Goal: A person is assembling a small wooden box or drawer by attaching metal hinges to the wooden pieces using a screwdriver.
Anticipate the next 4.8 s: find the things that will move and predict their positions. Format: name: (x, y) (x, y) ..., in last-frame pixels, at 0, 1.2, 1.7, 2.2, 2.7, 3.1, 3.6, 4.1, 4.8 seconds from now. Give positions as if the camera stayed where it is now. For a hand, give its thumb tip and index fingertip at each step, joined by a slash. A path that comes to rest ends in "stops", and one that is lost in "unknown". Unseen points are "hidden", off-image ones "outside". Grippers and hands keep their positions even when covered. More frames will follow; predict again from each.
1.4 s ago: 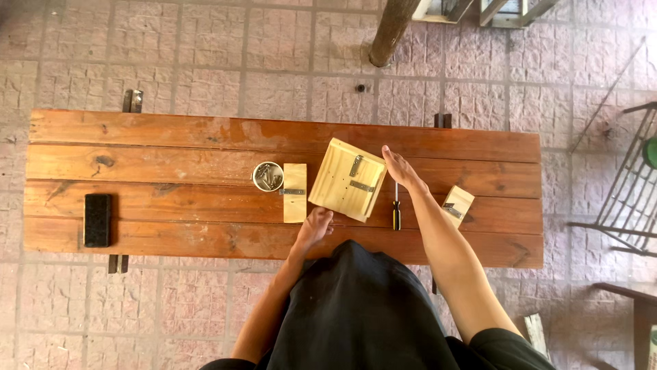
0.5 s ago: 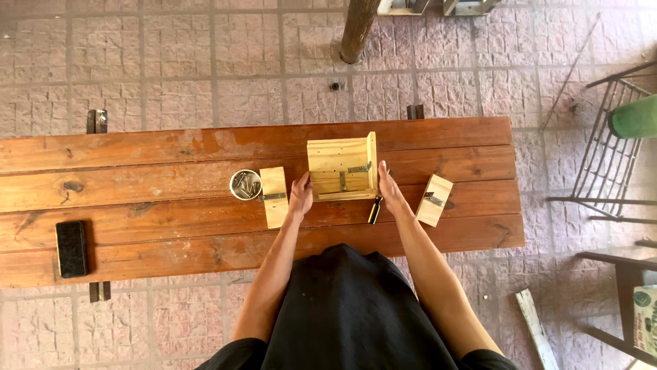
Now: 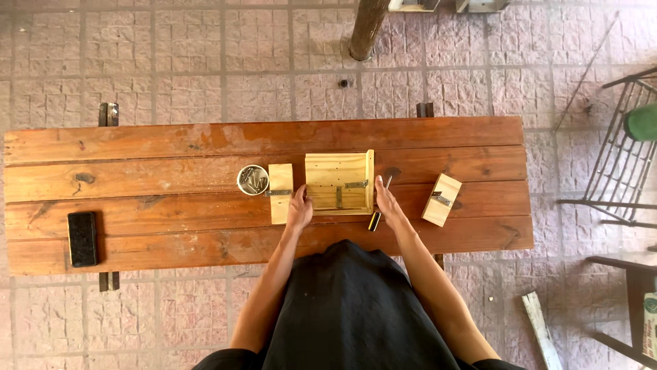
small wooden board with metal bracket: (441, 199) (441, 199) (441, 199) (449, 198) (406, 180) (354, 166) (327, 156) (334, 156) (337, 157)
left hand: (310, 199)/(308, 185) (380, 201)/(388, 196) (436, 221)/(431, 204) (441, 216)/(429, 198) (406, 187)/(400, 183) (355, 184)/(352, 168) (316, 162)/(311, 156) (321, 183)/(323, 180) (339, 191)/(339, 184)
right hand: (377, 173)/(376, 186) (400, 204)/(398, 204) (434, 211)/(461, 217) (430, 215)/(450, 220) (404, 211)/(428, 192) (364, 180)/(370, 161) (337, 156)/(329, 144) (343, 156)/(333, 149) (342, 157)/(334, 151)

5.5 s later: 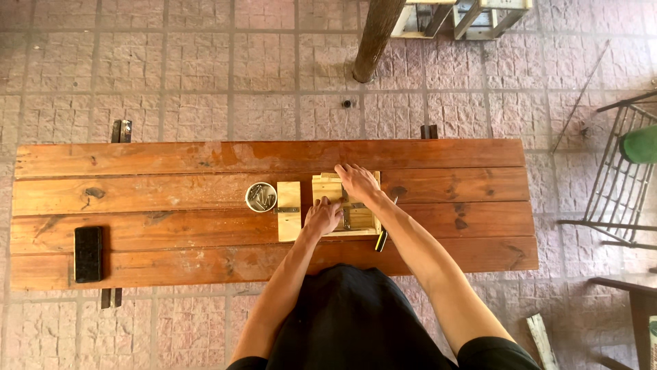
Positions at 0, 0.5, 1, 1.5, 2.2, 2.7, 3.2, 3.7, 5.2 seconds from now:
black and yellow screwdriver: (384, 232) (384, 232) (384, 232) (384, 232) (384, 232) (384, 232) (384, 232) (384, 232) (405, 209)
left hand: (343, 213)/(342, 203) (342, 213)/(343, 201) (343, 210)/(342, 201) (343, 210)/(343, 200) (254, 201)/(261, 201) (259, 206)/(263, 203) (264, 197)/(262, 198) (334, 200)/(336, 197) (346, 198)/(347, 195)
right hand: (347, 182)/(339, 173) (349, 183)/(341, 173) (353, 186)/(347, 169) (351, 185)/(349, 167) (285, 208)/(284, 201) (280, 214)/(280, 208) (294, 216)/(295, 212) (387, 218)/(388, 216) (411, 212)/(414, 210)

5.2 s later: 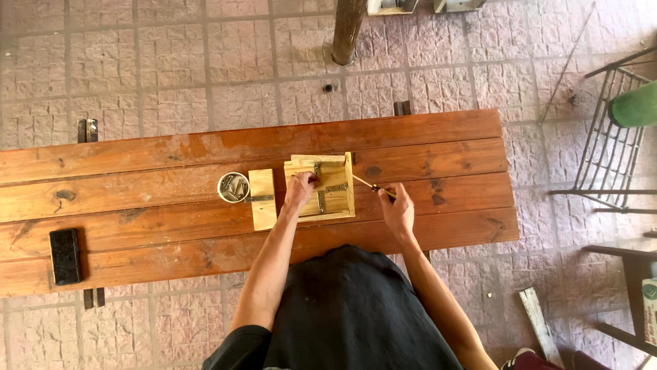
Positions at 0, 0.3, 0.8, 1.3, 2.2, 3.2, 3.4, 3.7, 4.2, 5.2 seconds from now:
black and yellow screwdriver: (376, 188) (373, 175) (329, 173) (327, 172) (325, 175) stops
left hand: (320, 183)/(321, 180) (322, 186)/(324, 185) (318, 186)/(323, 185) (320, 186)/(324, 183) (307, 171)/(313, 169) (326, 172)/(319, 168) (322, 169)/(316, 167) stops
right hand: (382, 191)/(385, 189) (373, 175)/(379, 169) (327, 179)/(328, 170) (323, 177)/(324, 169) (315, 182)/(327, 179) (313, 184)/(322, 177) (314, 184)/(323, 175) (318, 175)/(323, 179) (314, 182)/(322, 179) (315, 177)/(323, 180)

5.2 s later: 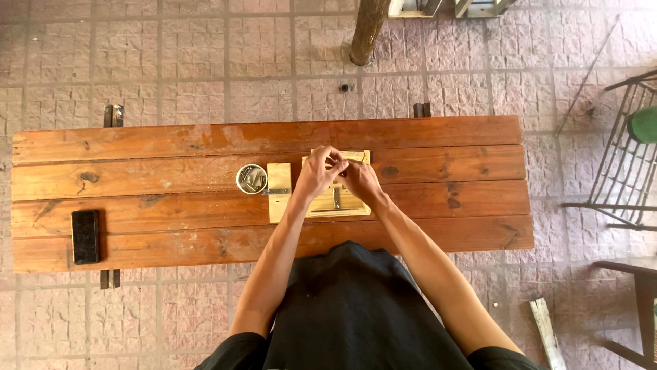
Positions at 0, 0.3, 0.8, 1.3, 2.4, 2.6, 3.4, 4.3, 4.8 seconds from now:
black and yellow screwdriver: (342, 171) (342, 173) (348, 171) (357, 169) (344, 172) (343, 173) hidden hidden (340, 182)
left hand: (345, 163)/(340, 160) (346, 167)/(341, 163) (345, 157)/(344, 153) (319, 152)/(317, 152) (322, 160)/(306, 150) (326, 174)/(319, 180) (325, 181)/(320, 186) stops
right hand: (334, 173)/(342, 177) (333, 172)/(342, 175) (336, 178)/(340, 172) (351, 169)/(349, 159) (352, 178)/(351, 175) (352, 180)/(353, 180) (346, 185)/(346, 189) (353, 183)/(355, 181) (344, 182)/(351, 191)

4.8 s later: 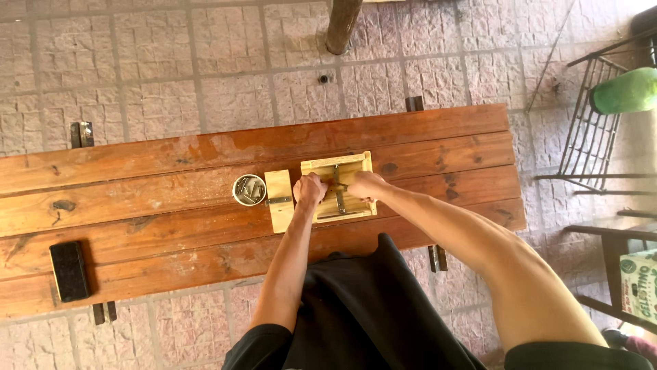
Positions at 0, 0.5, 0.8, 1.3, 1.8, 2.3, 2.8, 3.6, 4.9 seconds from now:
right hand: (349, 187)/(356, 195) (341, 179)/(342, 184) (362, 192)/(365, 195) (356, 186)/(359, 190) (352, 189)/(360, 187) (349, 182)/(354, 187) (365, 185)/(367, 188) (348, 193)/(351, 191) (353, 189)/(357, 192)

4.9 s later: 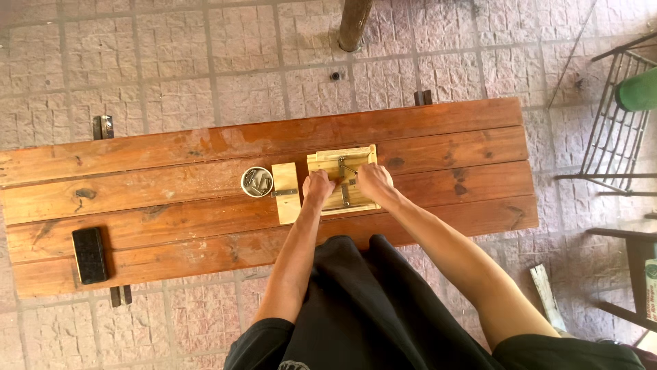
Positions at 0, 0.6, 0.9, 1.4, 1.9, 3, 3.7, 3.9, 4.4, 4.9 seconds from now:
black and yellow screwdriver: (353, 172) (353, 170) (352, 175) (356, 171) (352, 175) (318, 201) (335, 197) (350, 182) (360, 172) (358, 176)
small metal screw: hidden hidden hidden hidden hidden hidden (247, 174) (275, 168) (332, 170) (335, 166)
left hand: (335, 182)/(326, 183) (333, 184)/(329, 186) (332, 184)/(327, 184) (336, 183)/(329, 185) (313, 186)/(313, 192) (265, 190)/(264, 187) (252, 175)/(251, 174) (279, 169)/(280, 166) (333, 172)/(334, 172) (336, 167)/(334, 167)
right hand: (359, 183)/(364, 186) (362, 180)/(366, 187) (362, 180)/(364, 186) (367, 186)/(369, 186) (357, 184)/(366, 184) (321, 208)/(328, 203) (335, 202)/(342, 203) (351, 190)/(359, 193) (360, 180)/(370, 184) (361, 184)/(369, 187)

